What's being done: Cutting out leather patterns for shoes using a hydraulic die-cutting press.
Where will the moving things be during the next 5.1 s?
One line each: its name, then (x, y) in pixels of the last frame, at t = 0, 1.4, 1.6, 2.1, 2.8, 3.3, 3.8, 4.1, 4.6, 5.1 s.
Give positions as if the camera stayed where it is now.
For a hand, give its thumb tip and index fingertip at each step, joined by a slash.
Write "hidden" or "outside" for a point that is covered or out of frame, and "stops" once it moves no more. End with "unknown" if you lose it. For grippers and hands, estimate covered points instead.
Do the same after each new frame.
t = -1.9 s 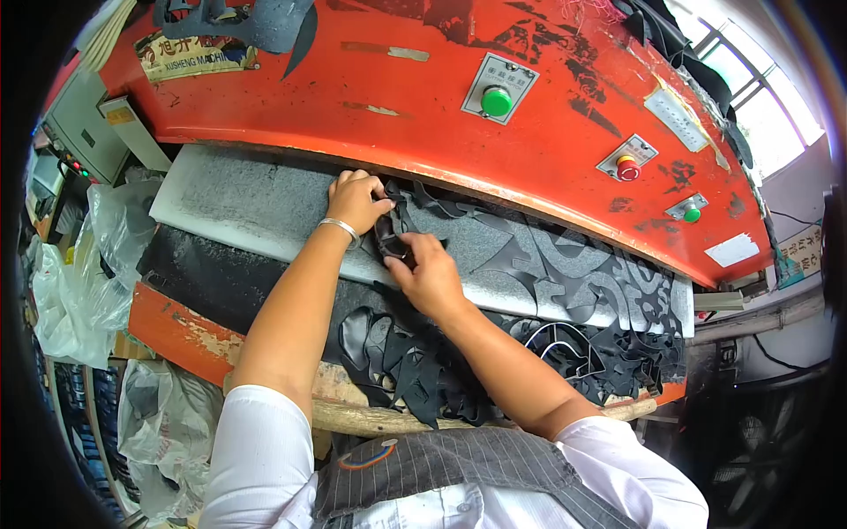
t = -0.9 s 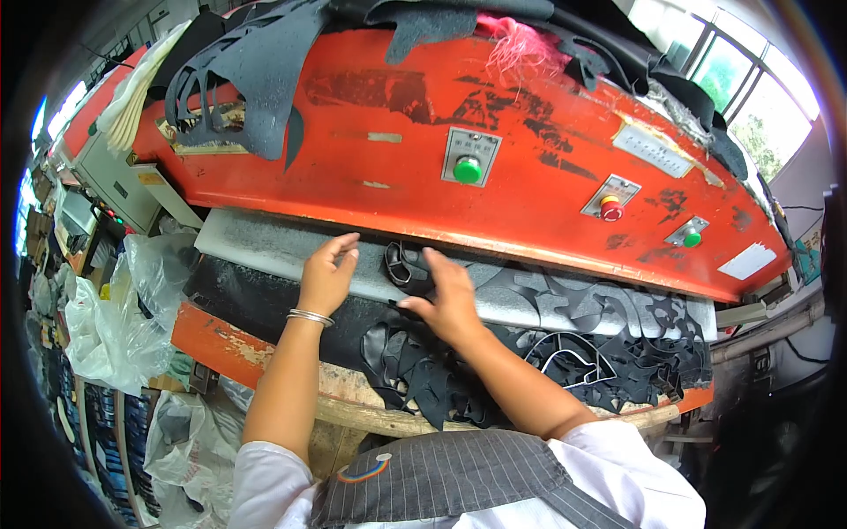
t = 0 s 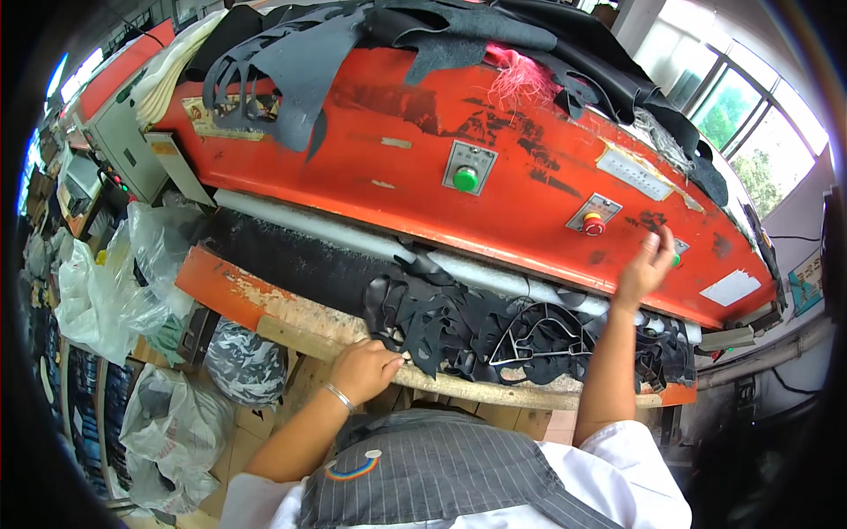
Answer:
small metal cutting die: hidden (394, 311) (406, 306) (501, 348) hidden hidden hidden (695, 131) (695, 131) hidden
black leather sheet: (523, 302) (523, 302) (523, 302) (523, 302) (523, 302) (523, 302) (523, 302) (539, 262) (502, 249) (520, 260)
sliding press table with white cutting board: (423, 317) (518, 314) stops
small cut black leather piece: hidden hidden hidden (489, 353) (362, 499) outside hidden hidden hidden hidden
left hand: (405, 359)/(397, 360) (366, 313)/(364, 290) (401, 319)/(395, 294) (498, 354)/(494, 337) (349, 507)/(360, 506) outside outside (265, 322)/(265, 322) (372, 150)/(351, 157) (381, 180)/(365, 186)
right hand: (650, 236)/(659, 228) (399, 327)/(403, 299) (412, 327)/(409, 300) (505, 362)/(503, 346) (682, 164)/(688, 154) (497, 101)/(501, 78) (674, 166)/(685, 155) (645, 287)/(657, 278) (638, 277)/(643, 279) (651, 314)/(651, 302)

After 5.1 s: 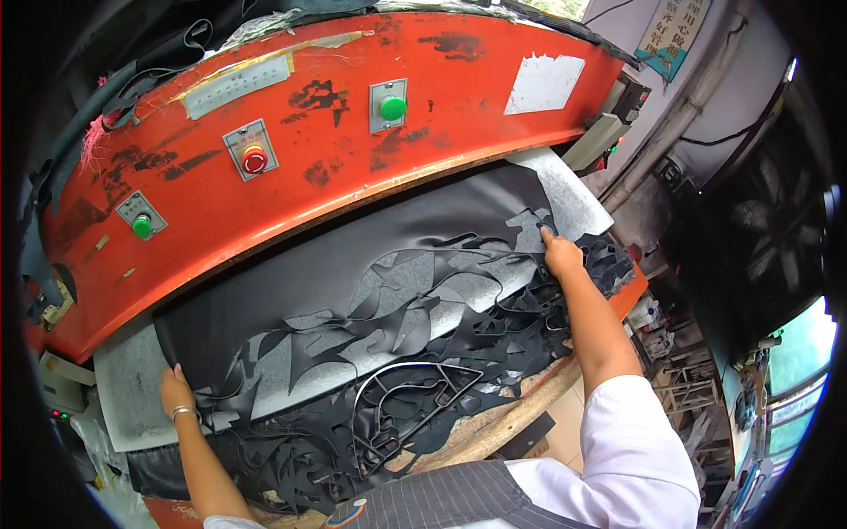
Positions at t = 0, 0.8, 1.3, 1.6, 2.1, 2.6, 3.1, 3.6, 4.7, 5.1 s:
large arched metal cutting die: (408, 405) (408, 405) (408, 405) (408, 405) (419, 418) (402, 442) (362, 471) (233, 382) (227, 378) (219, 383)
black leather sheet: (364, 291) (362, 281) (375, 274) (362, 286) (362, 286) (332, 303) (304, 315) stops
sliding press table with white cutting board: (384, 384) (384, 384) (384, 384) (384, 384) (384, 384) (384, 384) (384, 384) (384, 384) (384, 384) (279, 441)
left hand: (176, 363)/(175, 374) (209, 361)/(189, 354) (430, 417)/(411, 395) (371, 429)/(345, 392) (381, 492)/(356, 470) (221, 414)/(201, 396) (216, 423)/(210, 408) (194, 410)/(167, 390) (185, 389)/(161, 366) (182, 393)/(157, 371)
right hand: (550, 247)/(542, 230) (517, 277)/(522, 254) (534, 313)/(531, 303) (548, 332)/(547, 323) (429, 469)/(418, 466) (380, 466)/(370, 463) (315, 468)/(298, 459) (251, 363)/(247, 347) (260, 400)/(256, 357) (256, 399)/(249, 349)

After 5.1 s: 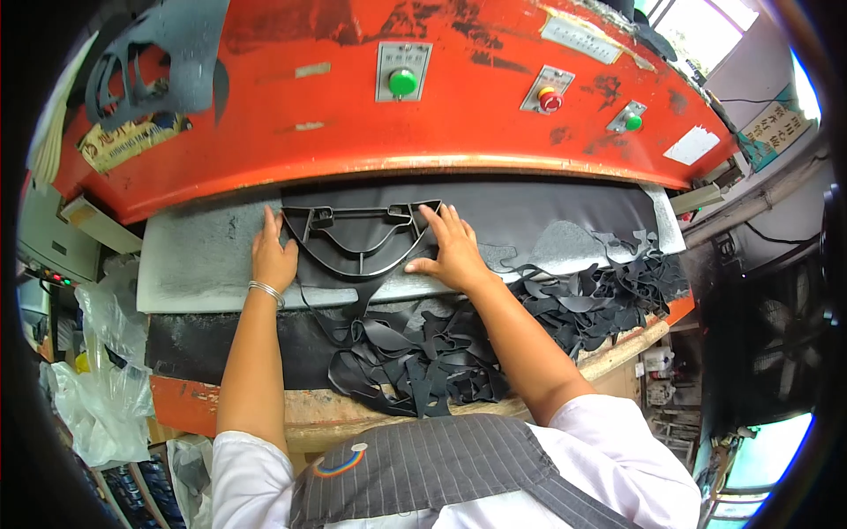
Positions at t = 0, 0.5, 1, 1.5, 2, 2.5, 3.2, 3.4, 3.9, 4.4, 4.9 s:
large arched metal cutting die: (361, 237) (362, 251) (362, 268) (363, 289) (358, 259) (403, 197) (410, 201) (418, 203) (418, 203) (424, 203) hidden
sliding press table with white cutting board: (410, 317) (481, 374) (449, 368) (416, 337) (404, 320) (404, 320) (404, 320) (404, 320) (404, 320) (431, 330) (433, 315)
left hand: (287, 241)/(266, 205) (503, 225)/(485, 225) (375, 401)/(362, 405) (363, 423)/(354, 425) (356, 317)/(346, 290) (333, 279)/(327, 256) (333, 237)/(332, 228) (334, 236)/(333, 228) (335, 236)/(335, 227) (337, 238)/(330, 226) (478, 171)/(460, 193)
right hand: (415, 261)/(433, 208) (698, 159)/(698, 171) (547, 382)/(556, 346) (499, 418)/(499, 398) (324, 272)/(318, 271) (444, 146)/(447, 141) (464, 206)/(469, 187) (479, 238)/(482, 202) (483, 237)/(485, 203) (491, 238)/(499, 199) (699, 149)/(717, 156)

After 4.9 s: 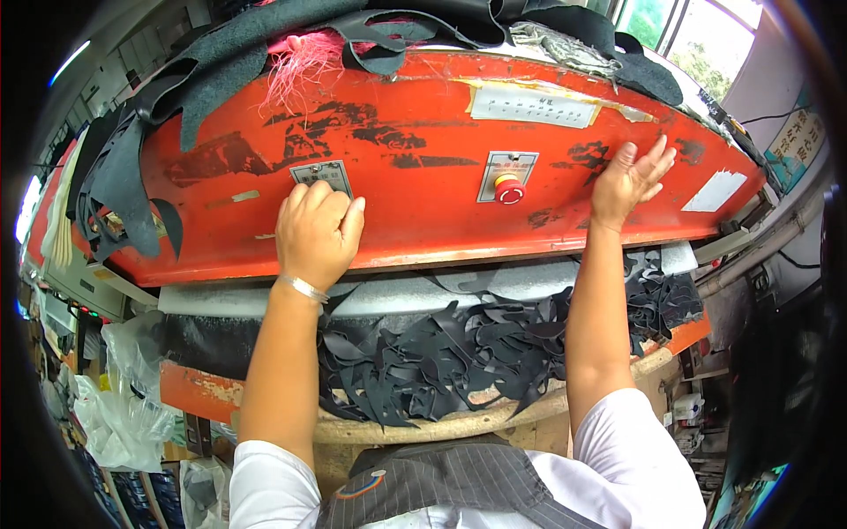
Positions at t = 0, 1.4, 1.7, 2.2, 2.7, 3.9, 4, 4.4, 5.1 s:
large arched metal cutting die: hidden (397, 248) (391, 243) (450, 254) (489, 229) (489, 239) (490, 243) (492, 255) (492, 255)
sliding press table with white cutting board: (437, 350) (437, 350) (437, 350) (437, 350) (437, 350) (449, 342) (451, 340) (482, 334) (483, 365)
left hand: (356, 204)/(344, 221) (353, 236)/(351, 230) (341, 232)/(342, 224) (407, 328)/(393, 304) (454, 274)/(440, 259) (461, 280)/(448, 263) (463, 282)/(446, 262) (372, 209)/(378, 211) (519, 424)/(508, 421)
right hand: (636, 150)/(670, 153) (390, 391)/(383, 377) (399, 362)/(388, 353) (446, 296)/(429, 257) (504, 265)/(481, 221) (517, 271)/(526, 251) (519, 273)/(525, 250) (643, 173)/(656, 162) (556, 432)/(554, 404)

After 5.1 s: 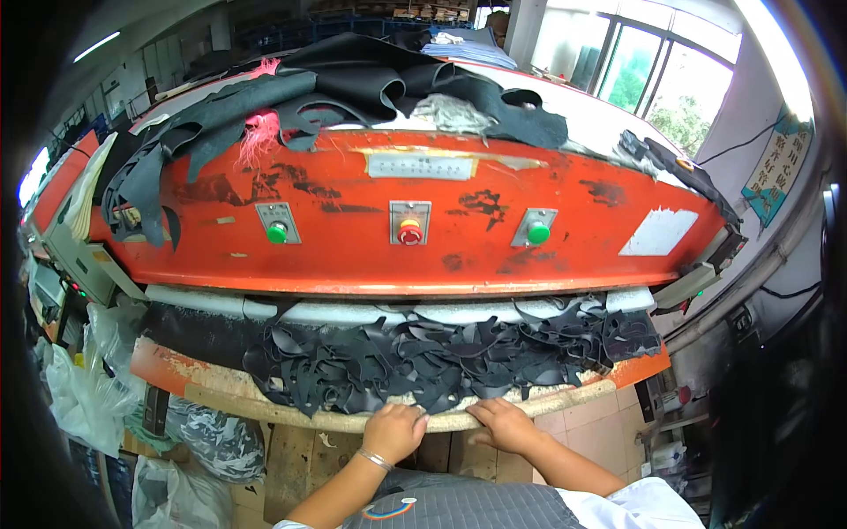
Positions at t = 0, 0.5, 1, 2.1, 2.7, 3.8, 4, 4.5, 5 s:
large arched metal cutting die: (417, 265) (417, 265) (412, 260) (457, 240) (455, 236) hidden hidden hidden (465, 250)
sliding press table with white cutting board: (404, 364) (402, 343) (421, 361) (421, 361) (421, 361) (421, 361) (421, 361) (437, 355) (432, 364)
left hand: (427, 418)/(418, 416) (434, 408)/(419, 413) (411, 313)/(404, 294) (393, 259)/(390, 254) (393, 257)/(390, 251) (304, 199)/(297, 218) (396, 335)/(381, 344) (490, 409)/(480, 409) (427, 273)/(420, 271)
right hand: (472, 439)/(471, 410) (491, 402)/(484, 393) (384, 262)/(384, 258) (492, 263)/(494, 238) (491, 267)/(496, 241) (524, 215)/(531, 217) (490, 349)/(493, 338) (510, 422)/(511, 400) (513, 422)/(508, 403)

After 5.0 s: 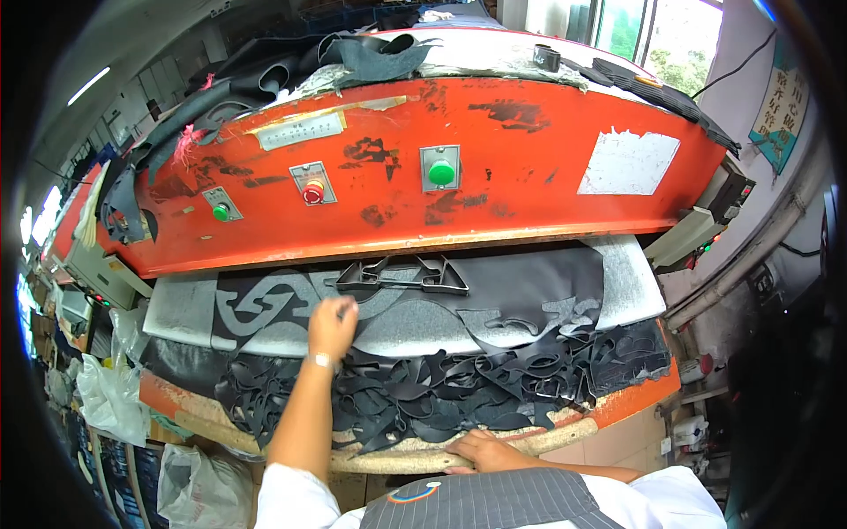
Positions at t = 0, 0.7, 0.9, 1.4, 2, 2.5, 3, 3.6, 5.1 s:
large arched metal cutting die: (402, 275) (405, 268) (423, 298) (497, 220) (500, 270) (503, 275) (505, 275) hidden (500, 274)
left hand: (355, 308)/(351, 304) (353, 267)/(355, 251) (361, 299)/(360, 282) (493, 308)/(486, 281) (463, 295)/(460, 286) (464, 300)/(460, 289) (467, 305)/(461, 288) (177, 255)/(159, 265) (502, 327)/(497, 305)
right hand: (450, 473)/(452, 449) (408, 347)/(411, 333) (417, 309)/(436, 286) (514, 280)/(513, 225) (513, 304)/(492, 265) (538, 296)/(547, 265) (540, 298)/(550, 265) (423, 254)/(441, 235) (472, 274)/(469, 274)

